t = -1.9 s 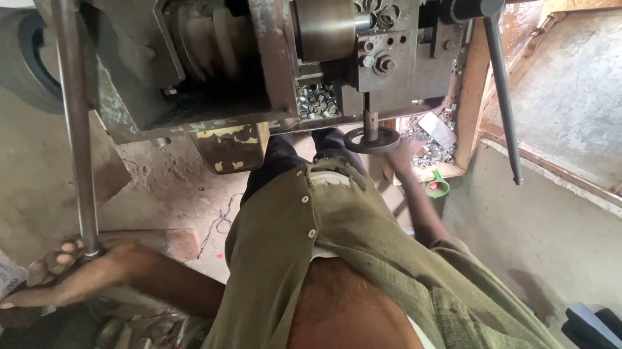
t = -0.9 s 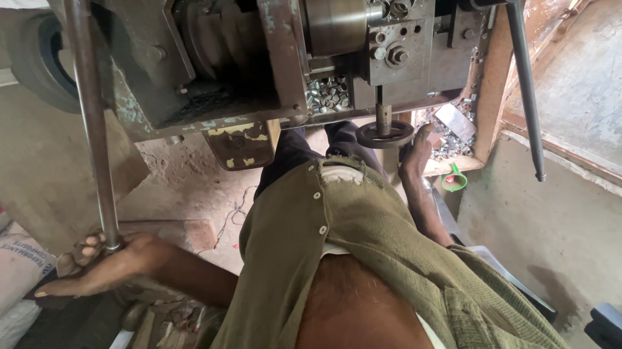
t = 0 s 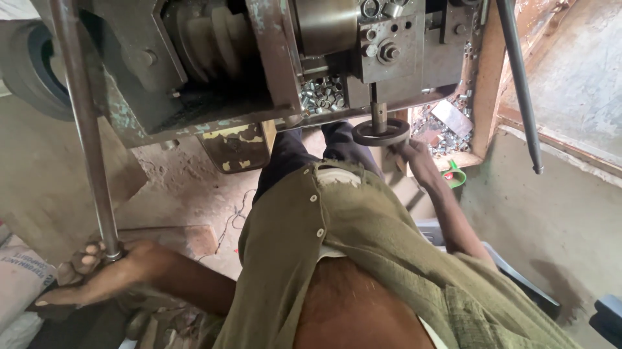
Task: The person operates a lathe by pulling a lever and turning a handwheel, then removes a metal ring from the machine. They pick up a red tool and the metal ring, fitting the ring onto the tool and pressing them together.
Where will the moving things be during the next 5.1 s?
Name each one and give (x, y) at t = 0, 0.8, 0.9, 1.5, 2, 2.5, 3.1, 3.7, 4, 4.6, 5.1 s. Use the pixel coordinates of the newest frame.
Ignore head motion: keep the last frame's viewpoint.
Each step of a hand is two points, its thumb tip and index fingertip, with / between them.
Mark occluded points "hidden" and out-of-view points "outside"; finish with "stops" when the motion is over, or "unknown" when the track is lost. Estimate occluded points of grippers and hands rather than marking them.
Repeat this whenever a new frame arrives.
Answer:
left hand: (136, 252)/(54, 295) (132, 251)/(48, 297) (136, 250)/(56, 299) (138, 248)/(58, 299) (142, 247)/(70, 297) (48, 298)/(40, 275) (55, 301)/(73, 267) (58, 294)/(28, 301) (91, 288)/(24, 319) (63, 298)/(43, 288) (63, 308)/(39, 295)
right hand: (395, 145)/(386, 145) (388, 143)/(381, 138) (376, 142)/(374, 136) (425, 126)/(396, 135) (430, 122)/(403, 142) (360, 141)/(357, 137) (367, 135)/(365, 131) (362, 145)/(360, 139) (414, 126)/(390, 129) (428, 122)/(399, 135) (393, 127)/(382, 131)

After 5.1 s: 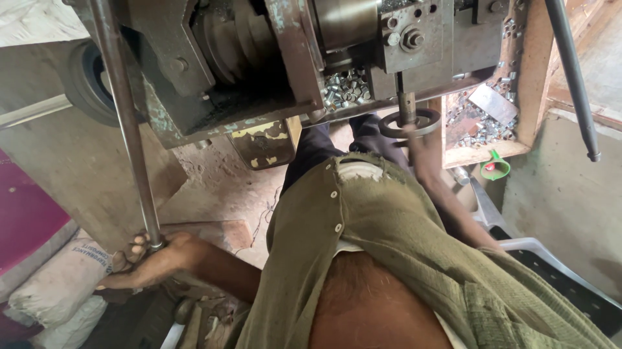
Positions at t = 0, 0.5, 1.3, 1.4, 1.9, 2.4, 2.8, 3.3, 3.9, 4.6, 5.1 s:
long steel lever: (127, 118) (131, 122) (131, 118) (126, 121) (130, 119) (133, 117) (140, 118) (140, 118) (133, 117) stops
left hand: (114, 289)/(97, 277) (113, 282)/(109, 261) (172, 237)/(108, 281) (169, 235)/(105, 283) (108, 283)/(101, 261) (102, 281)/(120, 255) (111, 281)/(111, 262) (114, 285)/(128, 255) (98, 283)/(118, 253) (101, 278)/(120, 251) (100, 276)/(121, 248)
right hand: (421, 118)/(411, 123) (402, 143)/(394, 146) (399, 136)/(401, 126) (390, 143)/(387, 138) (455, 116)/(426, 131) (463, 112)/(433, 135) (399, 128)/(396, 133) (391, 136)/(387, 134) (411, 128)/(407, 124) (460, 111)/(428, 123) (466, 107)/(429, 119)

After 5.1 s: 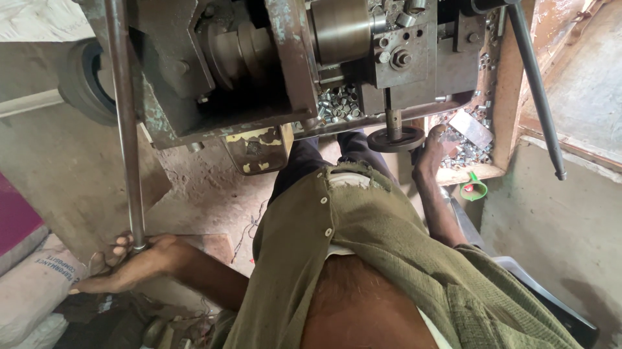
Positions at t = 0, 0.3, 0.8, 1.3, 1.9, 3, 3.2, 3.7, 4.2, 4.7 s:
left hand: (76, 286)/(101, 257) (82, 288)/(103, 258) (96, 293)/(82, 281) (122, 278)/(83, 281) (87, 292)/(70, 282) (81, 289)/(100, 261) (99, 280)/(88, 274) (95, 293)/(107, 268) (79, 288)/(82, 263) (71, 292)/(78, 264)
right hand: (445, 130)/(412, 139) (412, 135)/(393, 146) (384, 157)/(378, 157) (389, 155)/(387, 151) (429, 136)/(406, 140) (417, 136)/(399, 144) (375, 147)/(376, 145) (385, 147)/(381, 143) (395, 150)/(389, 149) (435, 138)/(410, 147)

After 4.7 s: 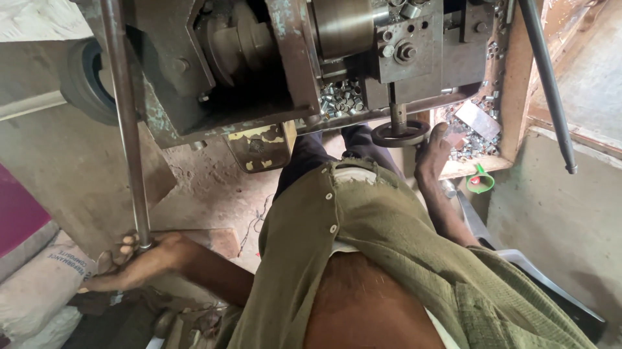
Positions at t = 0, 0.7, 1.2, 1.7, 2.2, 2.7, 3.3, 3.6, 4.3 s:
left hand: (81, 284)/(88, 257) (97, 283)/(101, 259) (126, 263)/(79, 276) (106, 285)/(119, 252) (87, 284)/(86, 258) (84, 286)/(109, 259) (95, 288)/(101, 257) (108, 283)/(90, 276) (100, 287)/(113, 258)
right hand: (443, 127)/(418, 138) (450, 122)/(428, 145) (399, 140)/(396, 142) (391, 138)/(388, 137) (389, 144)/(386, 140) (444, 127)/(418, 137) (453, 123)/(427, 144) (425, 127)/(411, 139) (389, 143)/(385, 137)

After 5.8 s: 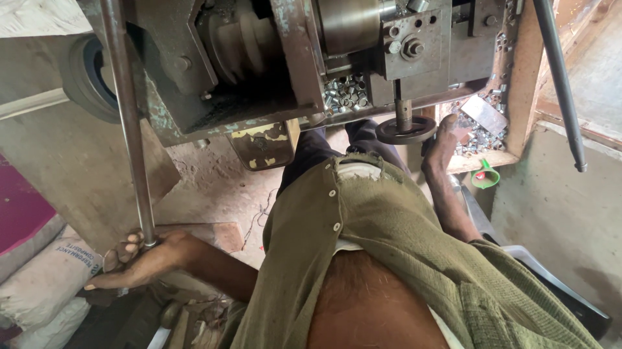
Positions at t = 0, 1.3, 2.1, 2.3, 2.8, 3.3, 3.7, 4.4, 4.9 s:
left hand: (89, 285)/(112, 252) (108, 275)/(110, 263) (90, 284)/(101, 256) (90, 284)/(113, 257) (95, 284)/(109, 259) (147, 250)/(86, 281) (105, 279)/(117, 252) (88, 280)/(100, 255) (161, 238)/(97, 282)
right hand: (455, 121)/(428, 141) (394, 138)/(394, 133) (445, 124)/(418, 128) (454, 123)/(423, 134) (457, 117)/(434, 138) (386, 136)/(387, 134) (385, 145)/(379, 142) (391, 140)/(391, 136) (453, 122)/(423, 125)

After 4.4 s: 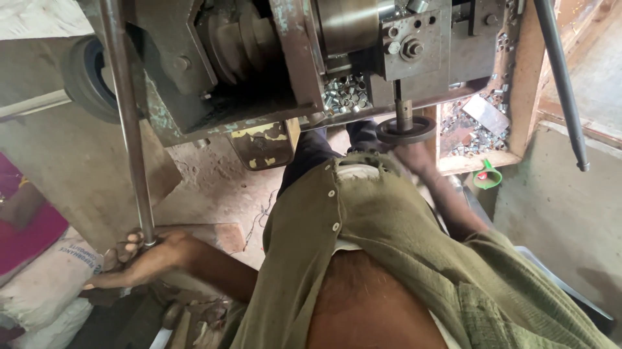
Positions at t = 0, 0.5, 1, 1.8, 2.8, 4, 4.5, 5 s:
long steel lever: (128, 117) (130, 118) (129, 113) (126, 116) (129, 106) (154, 119) stops
dark metal handwheel: (405, 129) (406, 130) (409, 128) (409, 124) (385, 128) stops
left hand: (88, 279)/(100, 254) (160, 237)/(96, 281) (155, 250)/(100, 284) (131, 271)/(96, 284) (169, 213)/(192, 215) (185, 202)/(205, 201) (183, 194)/(203, 192) (180, 192)/(201, 190)
right hand: (392, 138)/(392, 134) (454, 119)/(424, 123) (461, 116)/(436, 137) (417, 136)/(412, 135) (426, 114)/(436, 109) (412, 8)/outside outside outside

